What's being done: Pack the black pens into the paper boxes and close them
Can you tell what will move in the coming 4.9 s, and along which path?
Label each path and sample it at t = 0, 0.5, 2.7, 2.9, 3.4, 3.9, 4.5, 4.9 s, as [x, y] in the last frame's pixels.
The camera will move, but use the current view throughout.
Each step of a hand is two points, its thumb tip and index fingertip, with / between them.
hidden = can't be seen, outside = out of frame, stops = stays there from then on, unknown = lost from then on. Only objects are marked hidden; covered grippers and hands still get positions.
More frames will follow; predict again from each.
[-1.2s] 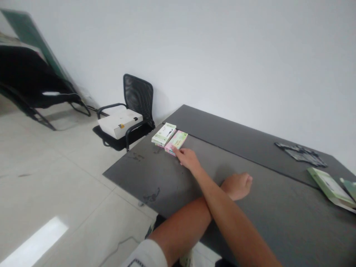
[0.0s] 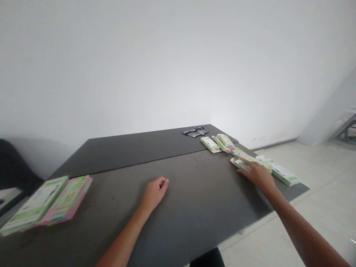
green and white paper box: [244, 167] [246, 173] hidden [166, 175] [161, 188] [168, 191] [168, 194] [165, 190]
black pen: hidden hidden hidden [182, 137] [182, 148] [178, 153] [167, 163] [165, 169]
right hand: [240, 170]/[244, 163] [243, 176]/[250, 171] [187, 135]/[188, 137] [184, 138]/[184, 140] [182, 149]/[179, 149] [175, 160]/[174, 159] [165, 174]/[164, 169] [170, 178]/[173, 155]

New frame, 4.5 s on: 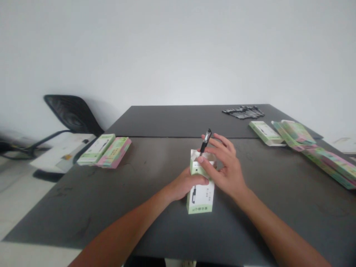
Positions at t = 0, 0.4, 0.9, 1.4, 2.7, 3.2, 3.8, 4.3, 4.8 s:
green and white paper box: [201, 185] [200, 180] [183, 156] [181, 165] [184, 167] [186, 168] [189, 168] [195, 170] [198, 171]
black pen: [204, 145] [199, 151] [183, 156] [179, 173] hidden hidden hidden hidden hidden
black pen: hidden hidden hidden hidden hidden hidden [224, 116] [242, 128] [216, 147]
left hand: [207, 183]/[209, 177] [207, 183]/[207, 175] [193, 167]/[189, 149] [191, 170]/[187, 151] [184, 162]/[181, 155] unknown
right hand: [199, 159]/[199, 153] [207, 166]/[217, 138] [233, 155]/[238, 135] [221, 152]/[232, 136] [230, 118]/[231, 113] [229, 116]/[232, 117] [224, 117]/[224, 114] [242, 131]/[240, 128] [207, 156]/[209, 151]

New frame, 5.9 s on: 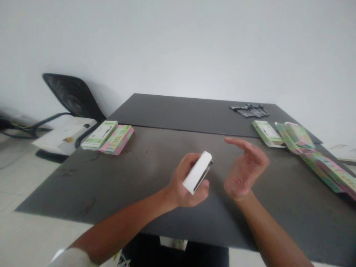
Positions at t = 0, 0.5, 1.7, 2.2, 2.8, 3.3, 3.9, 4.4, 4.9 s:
green and white paper box: [198, 174] [188, 177] hidden hidden [195, 167] [198, 166] [199, 168] [200, 171] [196, 180]
black pen: hidden hidden hidden hidden [231, 111] [245, 128] [213, 146] [209, 146] [207, 175]
left hand: [207, 183]/[204, 159] [203, 182]/[194, 157] unknown
right hand: [238, 188]/[243, 141] [236, 159]/[244, 135] [236, 113]/[239, 115] [237, 113]/[238, 115] [234, 116]/[232, 114] [231, 139]/[230, 134] [204, 158]/[202, 154] [205, 156]/[209, 146] unknown

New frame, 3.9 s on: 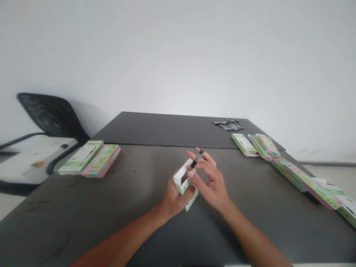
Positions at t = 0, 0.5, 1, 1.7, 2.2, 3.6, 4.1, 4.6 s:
green and white paper box: [186, 183] [187, 186] [183, 196] [175, 181] [175, 178] hidden hidden [174, 167]
black pen: [196, 161] [193, 162] [193, 190] hidden hidden hidden hidden hidden
left hand: [196, 185]/[194, 176] [197, 184]/[194, 185] [194, 196]/[191, 176] [186, 189]/[177, 169] [184, 183]/[178, 166] unknown
right hand: [189, 173]/[187, 170] [190, 172]/[192, 162] unknown

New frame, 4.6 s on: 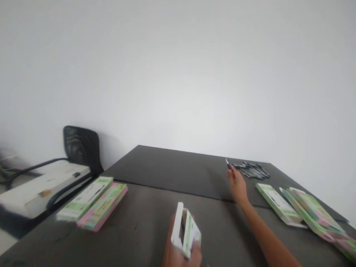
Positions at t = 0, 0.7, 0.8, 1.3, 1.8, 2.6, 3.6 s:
green and white paper box: [186, 231] [203, 236] [204, 240] [203, 254] [205, 259] [190, 243] [192, 232]
black pen: [230, 168] [246, 223] [239, 227] [211, 224] [208, 229] [191, 249] hidden
left hand: [198, 239]/[188, 213] [212, 251]/[209, 245] [215, 255]/[212, 246] [218, 261]/[212, 250] [222, 266]/[215, 258] [204, 252]/[198, 226] [203, 254]/[197, 227]
right hand: [231, 170]/[228, 167] [246, 230]/[242, 219] [236, 236]/[233, 223] [209, 239]/[205, 228] [209, 243]/[212, 230] outside/[245, 230] [230, 236]/[241, 217]

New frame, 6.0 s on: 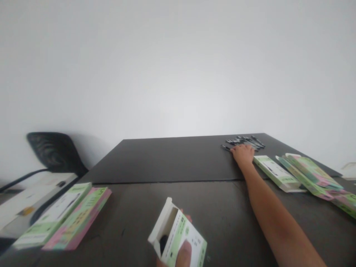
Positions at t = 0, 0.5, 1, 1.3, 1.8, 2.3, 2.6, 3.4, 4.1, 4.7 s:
green and white paper box: [180, 237] [188, 238] [199, 234] [206, 243] [204, 244] [206, 250] [210, 249] [213, 248] outside outside
black pen: hidden [227, 156] [271, 199] [249, 224] [221, 228] [214, 236] [224, 260] hidden hidden hidden
left hand: [183, 235]/[178, 213] [199, 244]/[194, 223] [210, 253]/[208, 245] [215, 262]/[212, 257] [219, 264]/[214, 259] outside/[216, 263] outside/[218, 263] outside/[217, 253] outside/[220, 257] outside/[202, 250]
right hand: [232, 148]/[233, 150] [229, 159]/[224, 156] [268, 207]/[261, 195] [236, 239]/[235, 226] [214, 249]/[209, 243] [211, 256]/[215, 227] [220, 263]/[239, 240] [220, 263]/[231, 257] unknown

